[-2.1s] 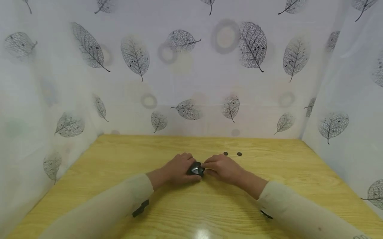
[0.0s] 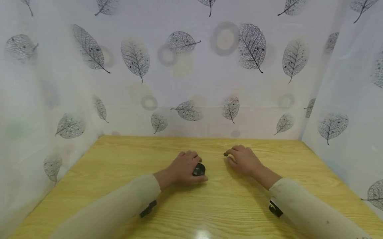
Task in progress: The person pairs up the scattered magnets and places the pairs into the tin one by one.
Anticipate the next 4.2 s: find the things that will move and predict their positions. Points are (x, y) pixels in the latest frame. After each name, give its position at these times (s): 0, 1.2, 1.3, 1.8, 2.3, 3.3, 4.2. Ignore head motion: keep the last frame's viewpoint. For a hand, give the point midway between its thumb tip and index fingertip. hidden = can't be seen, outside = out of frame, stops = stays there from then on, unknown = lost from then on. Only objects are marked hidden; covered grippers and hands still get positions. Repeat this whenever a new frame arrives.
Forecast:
black disc magnet: (240, 155) (240, 155) (240, 155) (239, 155) (239, 155) (233, 157) (224, 159)
left hand: (204, 170) (218, 165) (219, 166) (225, 164) (228, 163) (224, 166) (221, 168)
right hand: (227, 157) (240, 155) (240, 155) (240, 157) (239, 157) (233, 159) (225, 162)

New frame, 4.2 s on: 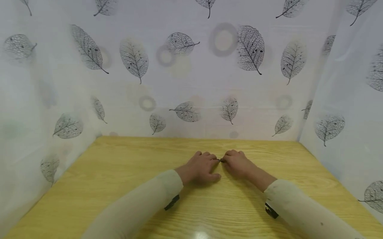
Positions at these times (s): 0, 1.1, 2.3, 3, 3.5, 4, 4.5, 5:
black disc magnet: (222, 160) (219, 161) (218, 162) (217, 165) (217, 166) (216, 165) (214, 164) (213, 161)
left hand: (219, 168) (199, 168) (195, 169) (198, 168) stops
right hand: (223, 162) (219, 162) (219, 164) (218, 165) (218, 167) (216, 167) (215, 165) (214, 162)

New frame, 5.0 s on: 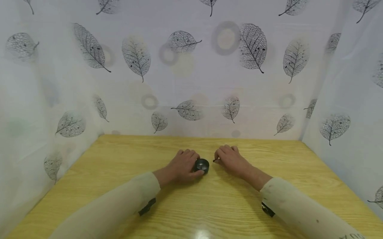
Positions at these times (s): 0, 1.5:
right hand: (216, 161) (203, 163)

